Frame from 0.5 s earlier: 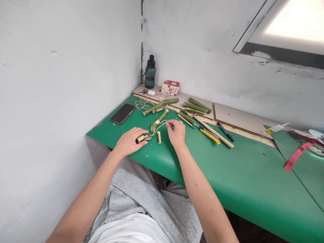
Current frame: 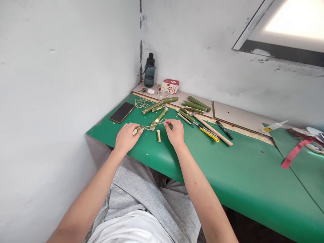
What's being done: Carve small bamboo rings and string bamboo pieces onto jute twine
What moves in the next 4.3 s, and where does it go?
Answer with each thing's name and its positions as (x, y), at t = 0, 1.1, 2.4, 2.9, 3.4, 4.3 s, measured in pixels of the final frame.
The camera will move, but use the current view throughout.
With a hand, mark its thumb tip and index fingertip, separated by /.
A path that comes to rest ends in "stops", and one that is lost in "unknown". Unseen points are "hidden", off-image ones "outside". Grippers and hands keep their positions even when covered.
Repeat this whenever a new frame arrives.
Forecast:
jute twine strand: (154, 124) (163, 121) (163, 118) (157, 119) (169, 122) (158, 123)
short pale bamboo tube: (158, 136) (158, 139) (160, 139) (154, 134) stops
left hand: (142, 130)/(140, 128) (155, 142)/(161, 137) (160, 141)/(162, 138) (155, 135)/(156, 132) stops
right hand: (165, 123)/(163, 123) (169, 122)/(172, 113) (174, 122)/(175, 113) (165, 126)/(162, 126) (185, 118)/(180, 119) (159, 133)/(160, 135)

